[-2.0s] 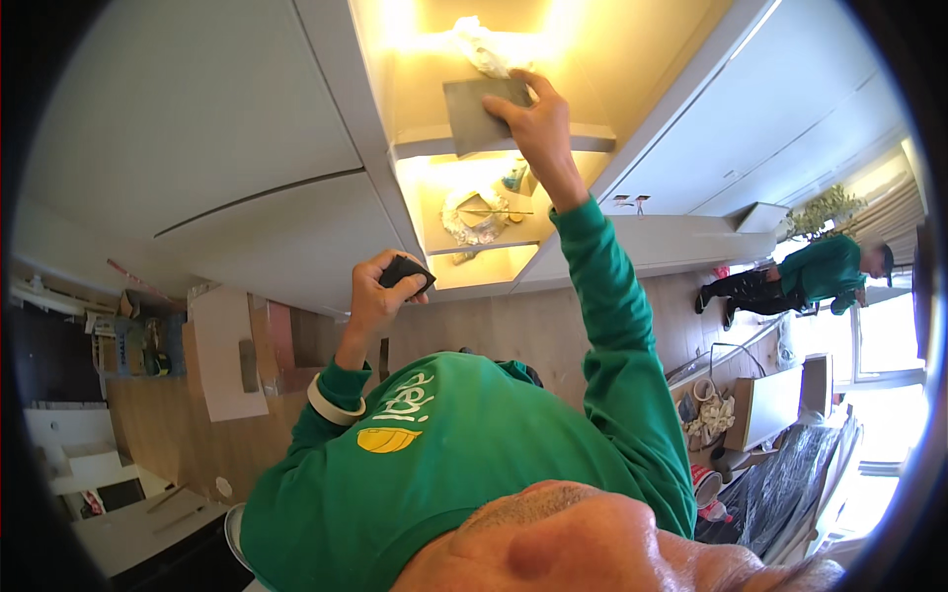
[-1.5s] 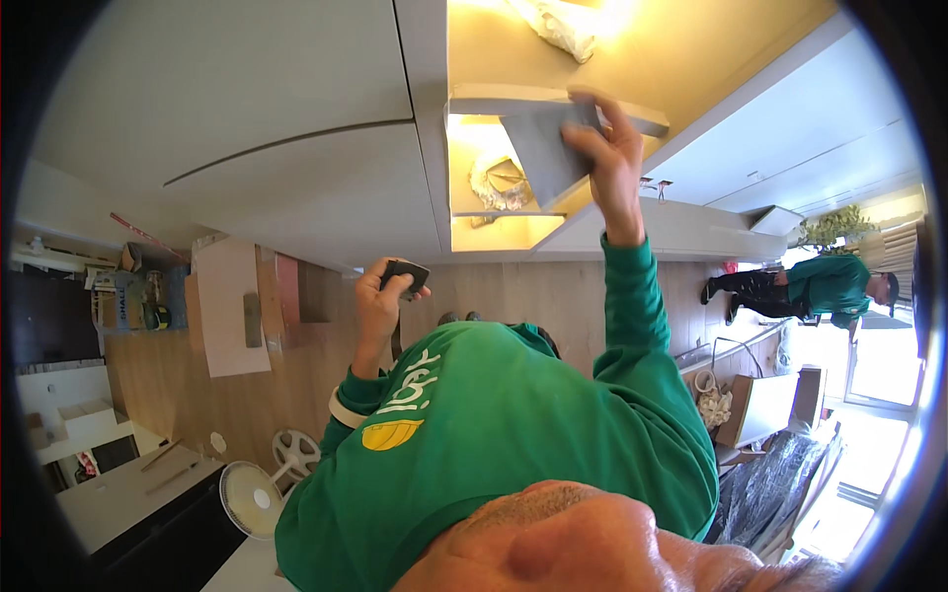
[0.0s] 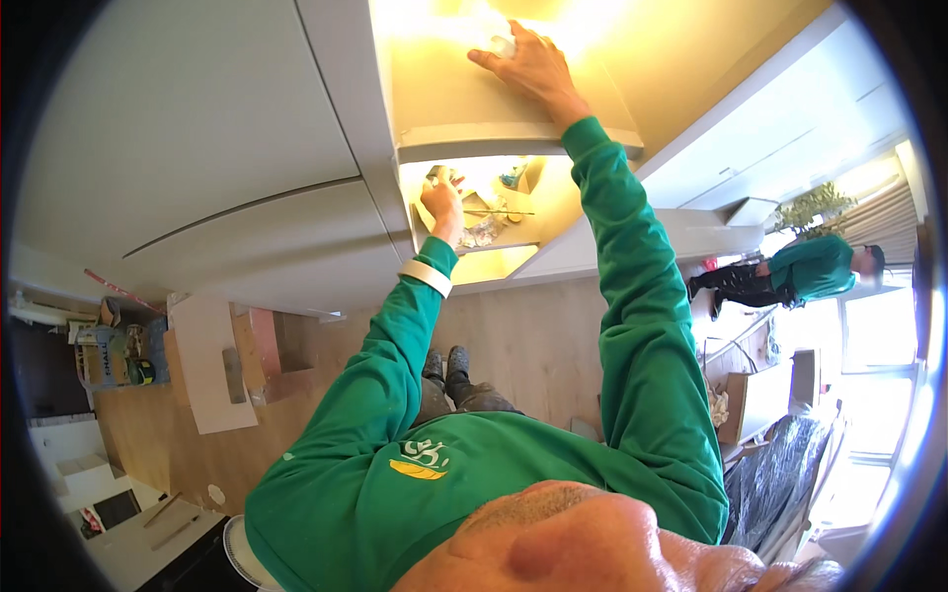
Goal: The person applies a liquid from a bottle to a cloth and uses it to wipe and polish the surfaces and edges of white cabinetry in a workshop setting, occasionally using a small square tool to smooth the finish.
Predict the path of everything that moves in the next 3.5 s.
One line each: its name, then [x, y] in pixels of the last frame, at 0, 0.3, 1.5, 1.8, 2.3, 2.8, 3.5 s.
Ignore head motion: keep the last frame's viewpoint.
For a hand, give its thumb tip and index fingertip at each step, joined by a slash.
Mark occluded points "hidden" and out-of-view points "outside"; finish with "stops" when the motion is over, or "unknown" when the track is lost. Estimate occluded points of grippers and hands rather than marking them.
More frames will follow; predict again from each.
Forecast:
white cloth: [496, 38] [600, 56] [745, 178] [686, 170] [712, 139] [756, 114] [766, 107]
left hand: [441, 168]/[438, 172] [472, 193]/[467, 183] [394, 310]/[398, 305] [434, 333]/[436, 331] [459, 334]/[458, 330] [439, 323]/[437, 319] [447, 316]/[444, 312]
right hand: [482, 49]/[506, 27] [585, 56]/[585, 38] [758, 127]/[778, 119] [680, 141]/[692, 121] [713, 120]/[718, 92] [741, 99]/[746, 70] [748, 97]/[757, 67]

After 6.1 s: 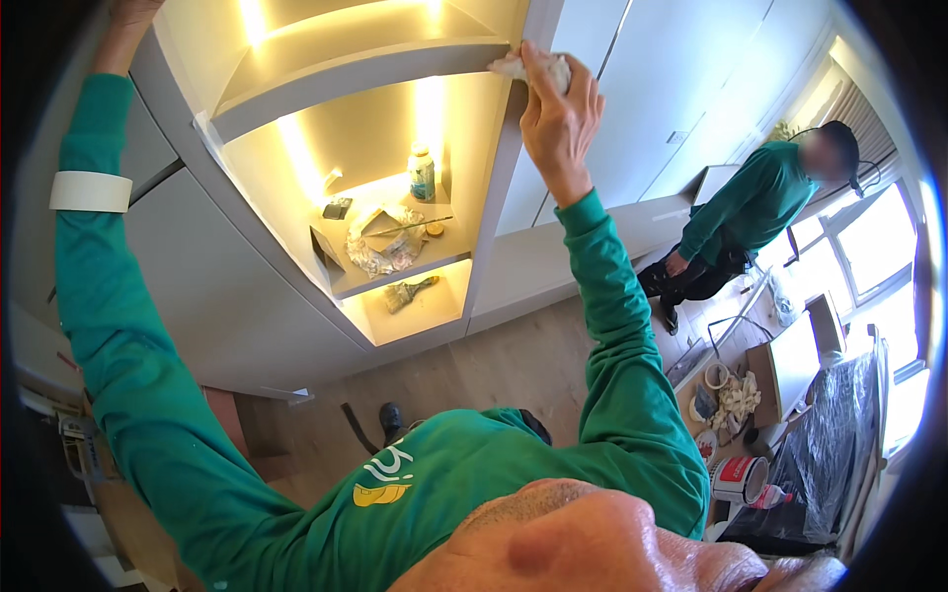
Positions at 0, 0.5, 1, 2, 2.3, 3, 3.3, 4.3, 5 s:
white cloth: [536, 70] [540, 62] [549, 63] [416, 332] [351, 343] [235, 222] [245, 244] [445, 373] [496, 340]
right hand: [537, 89]/[526, 57] [540, 79]/[527, 43] [547, 73]/[543, 43] [433, 278]/[412, 272] [346, 294]/[355, 265] [419, 309]/[419, 301] [441, 312]/[439, 307] [439, 344]/[432, 333] [496, 316]/[489, 308]

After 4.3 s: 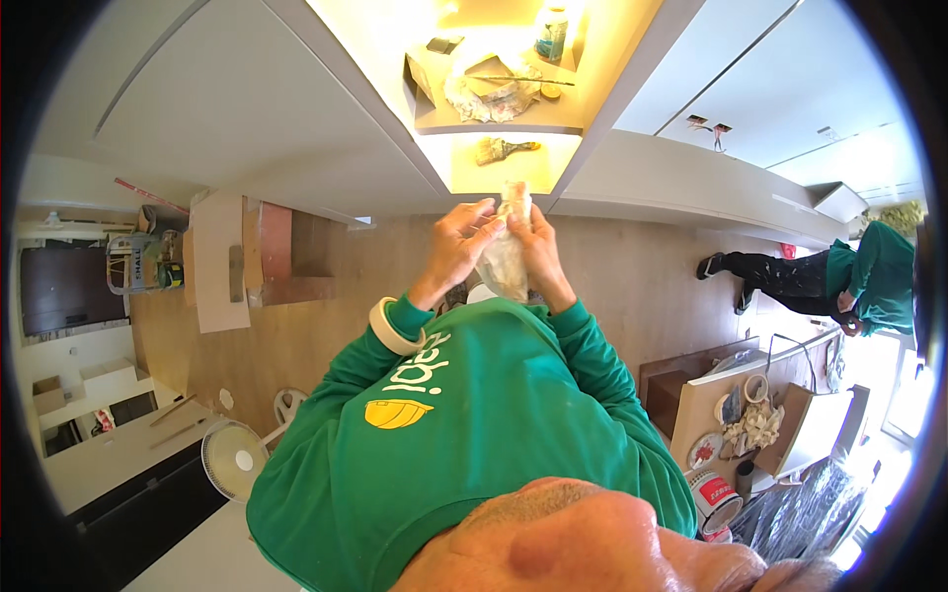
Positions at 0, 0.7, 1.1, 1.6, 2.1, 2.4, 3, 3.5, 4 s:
white cloth: [507, 249] [574, 234] [587, 240] [592, 231] [591, 242] [590, 243] [587, 238] [548, 214] [579, 248]
masking tape strip: hidden [349, 72] [362, 78] [364, 77] [358, 86] [367, 90] [434, 112] [489, 181] [513, 206]
left hand: [492, 219]/[489, 201] outside outside outside outside outside [401, 93]/[395, 93] [521, 211]/[519, 210] [569, 275]/[566, 274]
right hand: [512, 215]/[509, 201] [584, 209]/[580, 197] [593, 211]/[589, 200] [596, 203]/[591, 193] [594, 213]/[589, 204] [593, 215]/[589, 206] [587, 212]/[579, 205] [516, 178]/[515, 187] [549, 240]/[553, 238]

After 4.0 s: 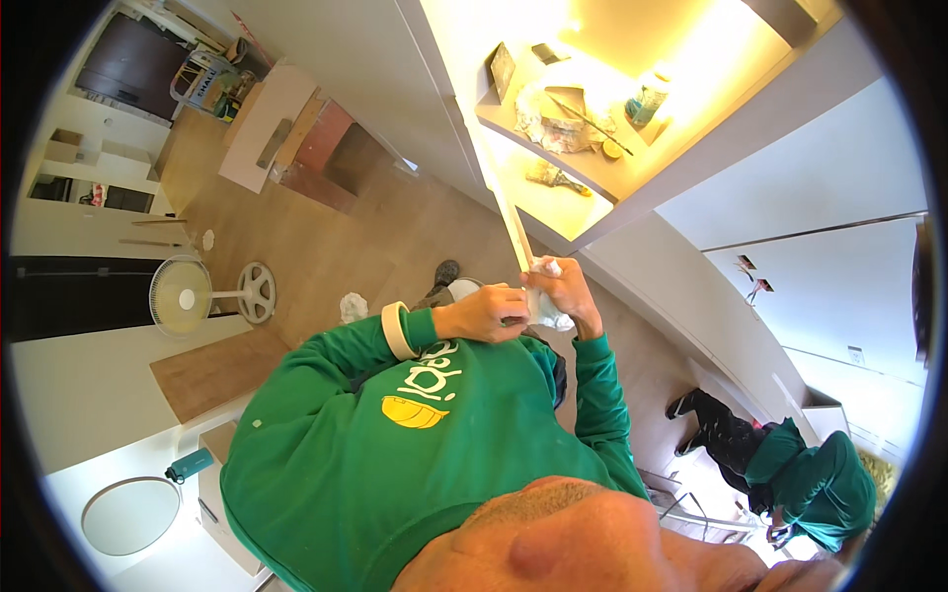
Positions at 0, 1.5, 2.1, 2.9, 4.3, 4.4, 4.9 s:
white cloth: [547, 302] [527, 299] [477, 233] hidden hidden hidden hidden
masking tape strip: [512, 229] [470, 210] [488, 207] [516, 166] [504, 178] [510, 178] [490, 194]
left hand: [521, 319]/[518, 316] [470, 209]/[477, 200] [476, 212]/[497, 189] [512, 165]/[524, 162] [493, 177]/[509, 181] [491, 180]/[505, 181] [486, 188]/[498, 198]
right hand: [525, 278]/[531, 279] [520, 257]/[531, 252] [500, 223]/[507, 214] [505, 186]/[524, 183] [510, 180]/[521, 186] [503, 183]/[520, 186] [489, 211]/[501, 215]

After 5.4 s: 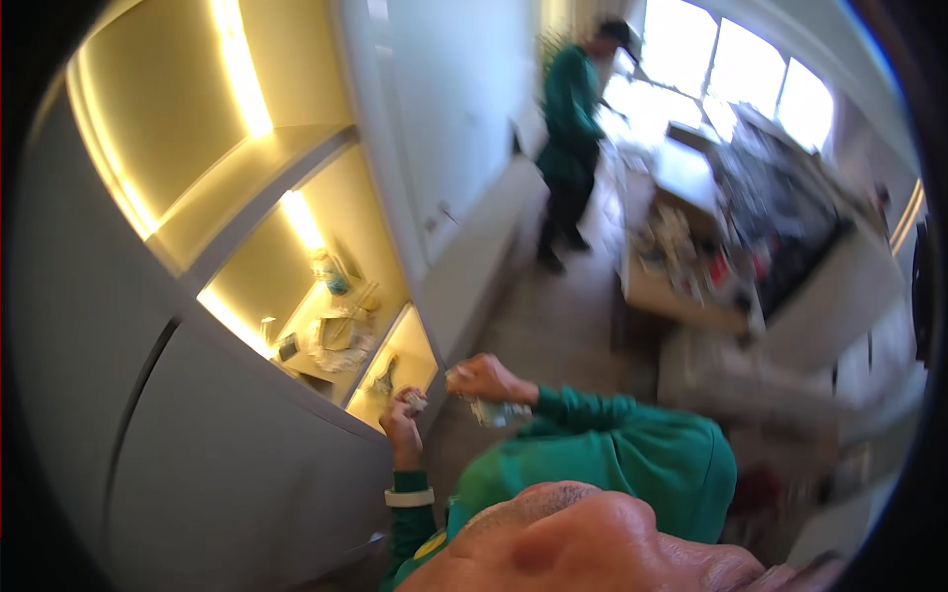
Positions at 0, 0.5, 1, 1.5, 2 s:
white cloth: [498, 410] [572, 418] [598, 421] [566, 421] [522, 490]
masking tape strip: [415, 401] [494, 377] [513, 395] [534, 414] [472, 492]
left hand: [412, 400]/[414, 386] [486, 379]/[491, 368] [564, 390]/[564, 381] [525, 405]/[529, 401] [455, 493]/[453, 484]
right hand: [455, 385]/[463, 386] [559, 377]/[567, 389] [581, 391]/[576, 380] [529, 399]/[532, 403] [473, 484]/[465, 478]

